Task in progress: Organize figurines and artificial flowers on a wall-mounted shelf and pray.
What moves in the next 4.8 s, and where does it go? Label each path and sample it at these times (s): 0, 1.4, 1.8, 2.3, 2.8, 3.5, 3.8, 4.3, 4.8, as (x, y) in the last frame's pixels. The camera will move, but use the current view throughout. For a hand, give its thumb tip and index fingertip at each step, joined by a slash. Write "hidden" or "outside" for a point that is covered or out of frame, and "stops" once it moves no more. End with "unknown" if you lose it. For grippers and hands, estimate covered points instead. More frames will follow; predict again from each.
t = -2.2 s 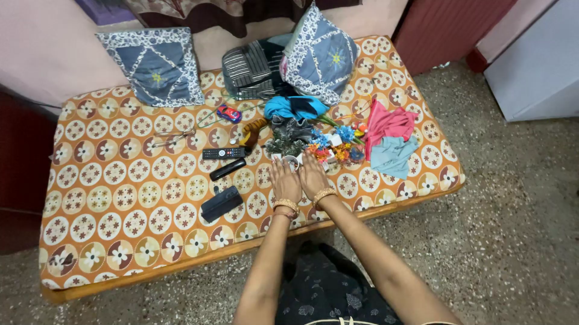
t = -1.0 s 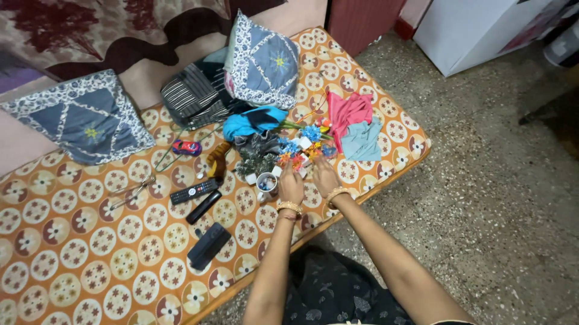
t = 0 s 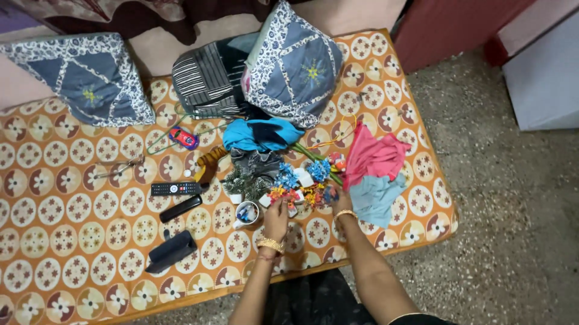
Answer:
blue-dressed figurine with pink turban: (330, 193) (324, 244) (304, 280) outside outside outside outside outside hidden
left hand: (285, 200)/(287, 199) (320, 269)/(311, 235) (298, 310)/(287, 265) outside/(253, 321) outside outside outside outside unknown
right hand: (331, 199)/(334, 187) (339, 234)/(337, 219) (315, 279)/(309, 252) outside/(261, 310) outside outside outside outside unknown

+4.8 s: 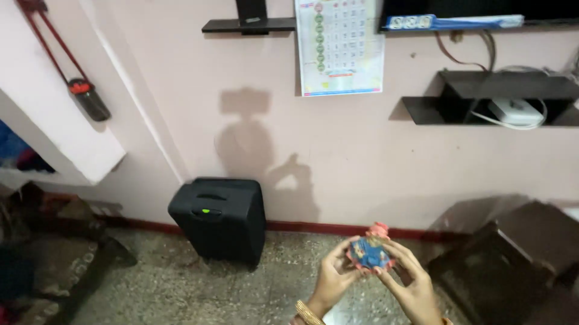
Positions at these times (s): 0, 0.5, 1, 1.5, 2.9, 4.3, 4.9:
blue-dressed figurine with pink turban: (370, 249) (294, 130) outside outside outside hidden hidden
left hand: (368, 271)/(359, 238) (296, 144)/(288, 124) (235, 21)/outside outside outside (233, 3)/outside (244, 46)/(245, 35)
right hand: (378, 272)/(381, 247) (302, 144)/(302, 123) (239, 18)/outside outside outside (241, 1)/outside (254, 48)/(253, 38)

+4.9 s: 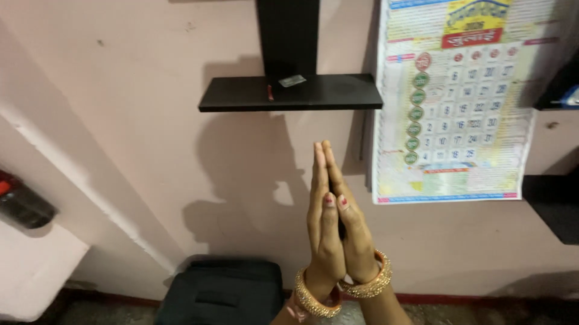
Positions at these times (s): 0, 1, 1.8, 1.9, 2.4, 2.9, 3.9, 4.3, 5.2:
left hand: (325, 199)/(318, 155) outside/(364, 280) unknown
right hand: (345, 199)/(330, 152) outside/(383, 284) unknown

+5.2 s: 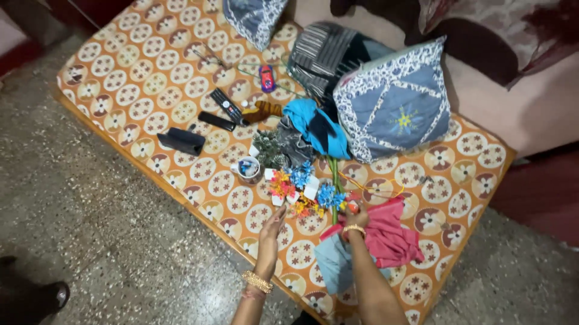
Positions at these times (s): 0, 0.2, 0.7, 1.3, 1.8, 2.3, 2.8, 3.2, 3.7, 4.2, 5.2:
red figurine with orange hat: (352, 205) (352, 194) (309, 260) outside outside outside hidden hidden hidden hidden hidden
left hand: (276, 218)/(284, 206) (281, 215)/(286, 203) (270, 254)/(305, 247) outside outside unknown
right hand: (346, 204)/(353, 199) (350, 200)/(359, 193) (345, 269)/(325, 245) outside outside outside unknown

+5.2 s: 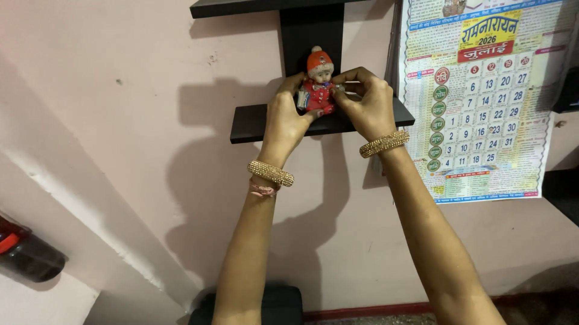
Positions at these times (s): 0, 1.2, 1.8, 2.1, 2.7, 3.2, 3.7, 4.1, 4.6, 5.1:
left hand: (324, 112)/(304, 75) (327, 150)/(323, 108) (339, 257)/(333, 207) outside/(386, 271) outside unknown
right hand: (335, 91)/(337, 81) (353, 149)/(348, 105) (358, 260)/(349, 203) outside/(398, 273) outside unknown

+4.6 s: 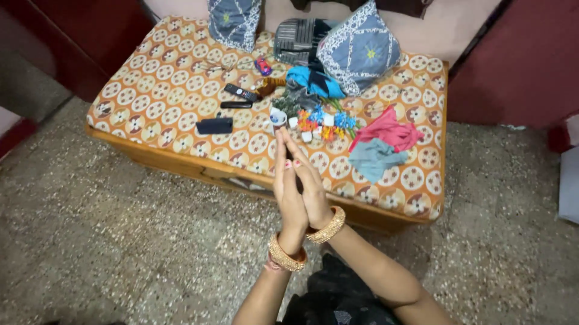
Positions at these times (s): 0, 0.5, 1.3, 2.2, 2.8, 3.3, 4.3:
pink-orange artificial flowers in white pot: (306, 125) (306, 125) (306, 125) (308, 126) (303, 70) (322, 48) (281, 73)
left hand: (288, 164)/(280, 135) (300, 104)/(296, 89) (289, 118)/(294, 114) (289, 128)/(292, 125) (295, 103)/(295, 100) (322, 87)/(307, 73) (300, 98)/(289, 91)
right hand: (299, 162)/(285, 134) (305, 102)/(299, 85) (309, 161)/(310, 151) (305, 157)/(306, 146) (307, 112)/(305, 103) (339, 104)/(331, 96) (326, 66)/(326, 41)

